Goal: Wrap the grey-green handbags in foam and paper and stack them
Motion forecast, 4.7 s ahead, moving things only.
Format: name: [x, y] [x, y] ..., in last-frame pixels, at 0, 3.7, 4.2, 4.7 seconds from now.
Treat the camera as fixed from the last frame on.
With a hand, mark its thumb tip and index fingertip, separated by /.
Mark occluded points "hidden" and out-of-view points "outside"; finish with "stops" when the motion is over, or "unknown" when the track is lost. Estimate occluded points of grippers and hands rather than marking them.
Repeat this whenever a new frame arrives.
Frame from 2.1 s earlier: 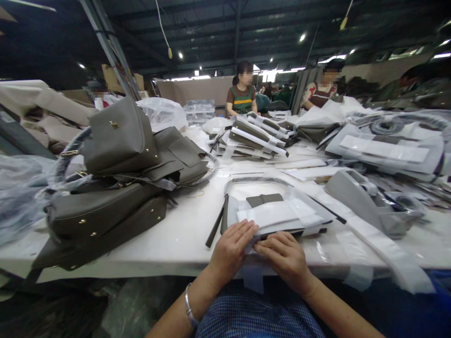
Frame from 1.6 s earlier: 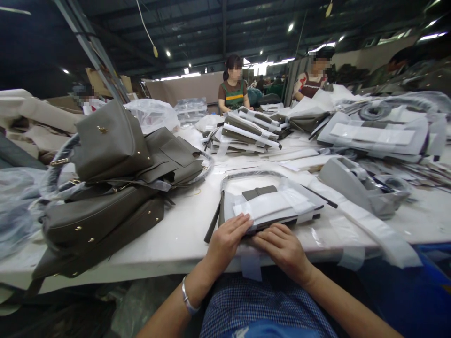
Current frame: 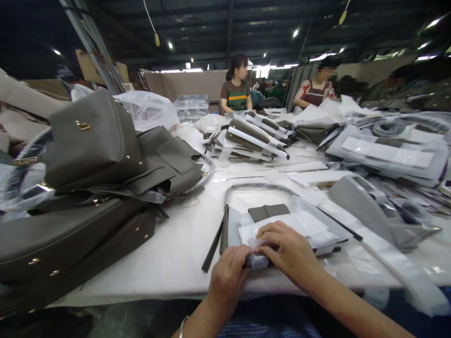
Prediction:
grey-green handbag wrapped in foam: [278, 228] [289, 224] stops
right hand: [257, 245]/[259, 246] outside outside/[443, 255] outside

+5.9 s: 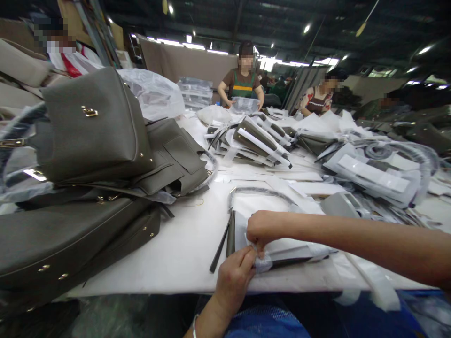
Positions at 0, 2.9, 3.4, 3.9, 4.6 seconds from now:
grey-green handbag wrapped in foam: [280, 242] [344, 244] stops
short white foam strip: [261, 260] hidden hidden [254, 252] [254, 252]

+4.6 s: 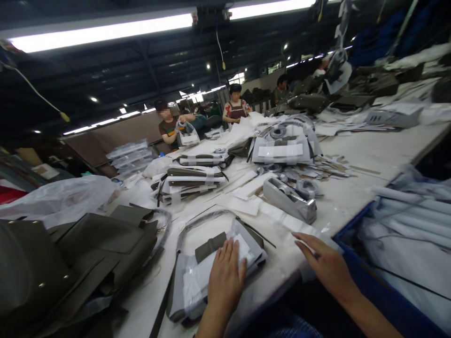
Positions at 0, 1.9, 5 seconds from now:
grey-green handbag wrapped in foam: [215, 268] [215, 268] [202, 264]
right hand: [296, 245]/[291, 236] [276, 235]/[265, 227] [202, 257]/[205, 245]

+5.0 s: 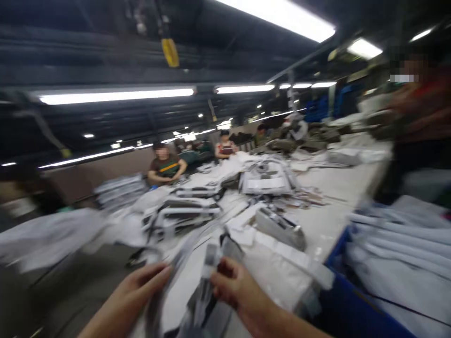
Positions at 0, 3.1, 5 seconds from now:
grey-green handbag wrapped in foam: [204, 291] [206, 261] [202, 303]
coiled strap in plastic wrap: hidden [189, 255] [184, 266]
right hand: [207, 278]/[205, 272] [234, 228]/[229, 231] [207, 261]/[208, 265]

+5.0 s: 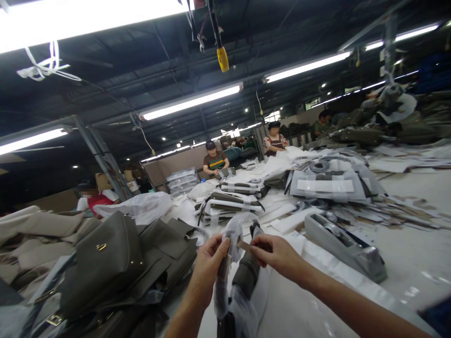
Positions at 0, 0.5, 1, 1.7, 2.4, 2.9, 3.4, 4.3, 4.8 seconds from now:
grey-green handbag wrapped in foam: [245, 282] [265, 231] [254, 268] [237, 270] [238, 285] [240, 282] [246, 279] [258, 277] [257, 267]
coiled strap in plastic wrap: [231, 246] [236, 242] [240, 238] [236, 235] [237, 241] [238, 238] [237, 237] [238, 245] [236, 241]
small paper card strip: [243, 246] hidden hidden [223, 236] [233, 245] [232, 241] [230, 244] [237, 245] [232, 244]
right hand: [250, 249]/[251, 253] [245, 259]/[239, 242] [239, 239]/[241, 240] [235, 238]/[233, 241] [238, 244]/[234, 237] [237, 241]/[235, 241] [231, 247]/[238, 254] [244, 245]/[238, 242] [344, 236]/[355, 245]

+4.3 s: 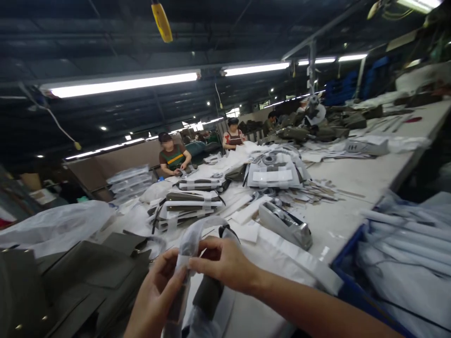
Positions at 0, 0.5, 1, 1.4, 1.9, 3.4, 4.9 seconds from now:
grey-green handbag wrapped in foam: [208, 296] [209, 280] [210, 279] [211, 279] [201, 290] [197, 303] hidden
piece of clear tape: hidden hidden [298, 223] [305, 233] [293, 246] hidden hidden
right hand: [191, 262]/[187, 257] [285, 220]/[292, 225] [299, 218]/[300, 225] [302, 229]/[307, 235] [290, 241]/[290, 244] unknown

